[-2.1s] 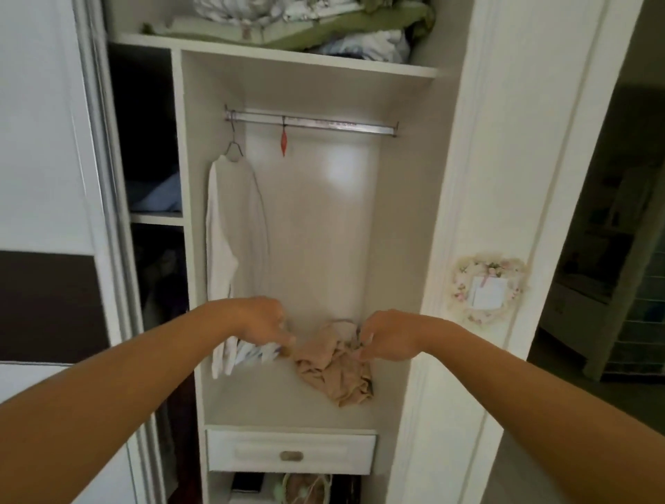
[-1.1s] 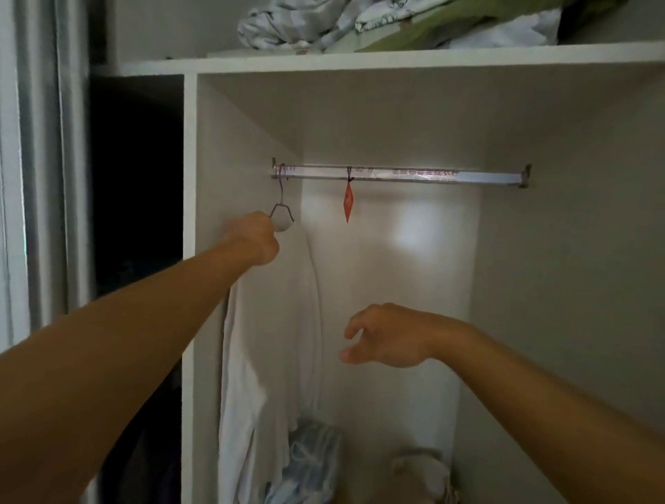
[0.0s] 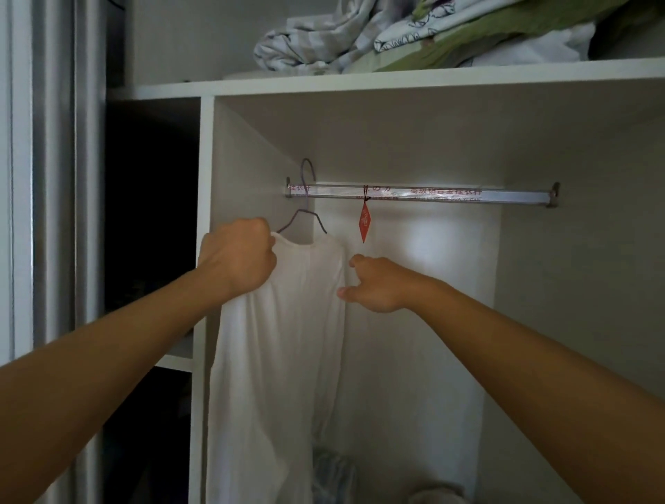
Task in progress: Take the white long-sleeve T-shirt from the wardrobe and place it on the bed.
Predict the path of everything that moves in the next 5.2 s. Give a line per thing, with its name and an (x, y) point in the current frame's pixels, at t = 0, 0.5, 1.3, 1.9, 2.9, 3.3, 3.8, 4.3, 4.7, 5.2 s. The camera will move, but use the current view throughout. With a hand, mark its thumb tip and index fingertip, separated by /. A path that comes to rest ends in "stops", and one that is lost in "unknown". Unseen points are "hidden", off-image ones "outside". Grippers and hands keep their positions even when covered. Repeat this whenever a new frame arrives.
white long-sleeve T-shirt on a purple hanger: (275, 369) (250, 456) hidden hidden hidden hidden hidden hidden hidden hidden
left hand: (266, 237)/(257, 248) (165, 283)/(179, 283) unknown
right hand: (335, 288)/(350, 262) (387, 315)/(401, 294) unknown

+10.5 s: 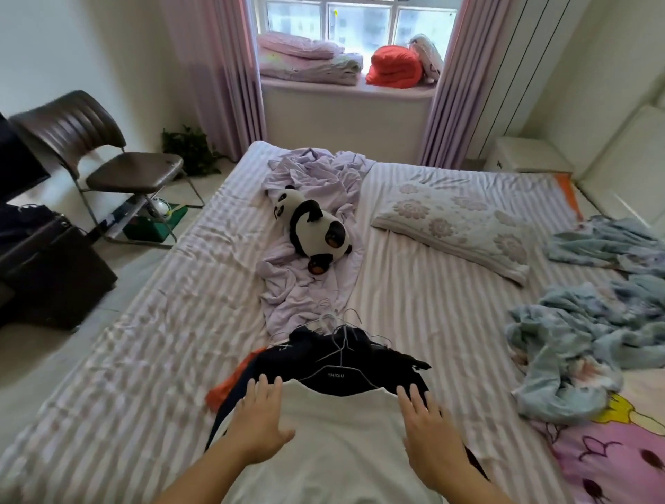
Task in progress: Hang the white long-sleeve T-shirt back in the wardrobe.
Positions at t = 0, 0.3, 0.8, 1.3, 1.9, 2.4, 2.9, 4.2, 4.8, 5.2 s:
white long-sleeve T-shirt on a purple hanger: (338, 457) (338, 457) (339, 445) (314, 455) hidden hidden hidden hidden hidden hidden
left hand: (296, 422)/(276, 370) (308, 419)/(289, 369) (280, 401)/(282, 410) (235, 441)/(237, 416) unknown
right hand: (400, 432)/(402, 381) (375, 467)/(389, 408) (391, 396)/(388, 402) (378, 425)/(378, 421) outside unknown

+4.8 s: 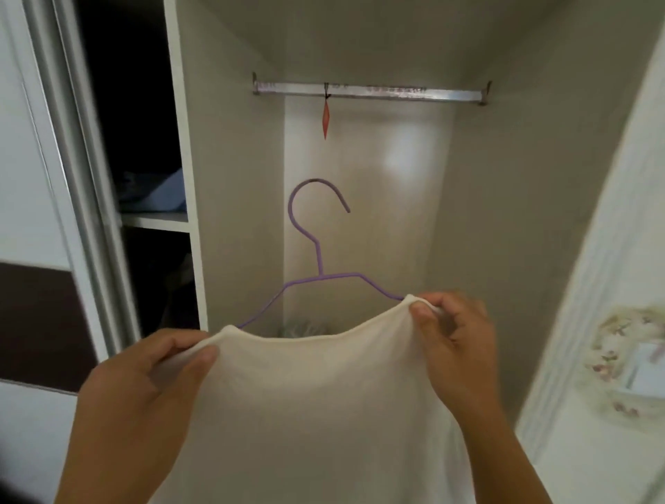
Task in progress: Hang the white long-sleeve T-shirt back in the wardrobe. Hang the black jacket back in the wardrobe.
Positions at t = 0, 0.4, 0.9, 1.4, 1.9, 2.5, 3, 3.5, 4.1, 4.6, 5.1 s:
white long-sleeve T-shirt on a purple hanger: (317, 426) (274, 317) (282, 238) (384, 223) (440, 240) (446, 224) (448, 233) (447, 233) (432, 285) stops
left hand: (218, 351)/(226, 351) (174, 250)/(173, 249) (241, 147)/(245, 178) (384, 130)/(381, 129) (470, 169)/(469, 137) (451, 174)/(448, 147) (451, 178)/(451, 158) (452, 189)/(445, 175) (420, 222)/(411, 215) (472, 292)/(476, 273) unknown
right hand: (419, 304)/(414, 306) (369, 214)/(363, 214) (362, 151)/(356, 150) (376, 97)/(386, 123) (459, 130)/(459, 135) (467, 116)/(483, 97) (475, 136)/(472, 119) (472, 136)/(472, 119) (430, 213)/(450, 205) (489, 310)/(513, 290) unknown

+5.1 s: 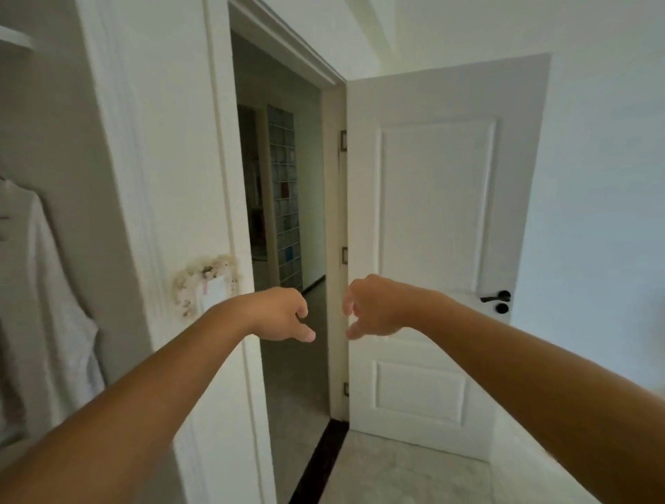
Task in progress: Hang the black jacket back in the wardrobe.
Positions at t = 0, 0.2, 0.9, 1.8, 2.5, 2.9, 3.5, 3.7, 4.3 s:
left hand: (319, 332)/(311, 313) (443, 357)/(423, 331) outside unknown
right hand: (344, 335)/(350, 318) (471, 358)/(467, 331) outside unknown

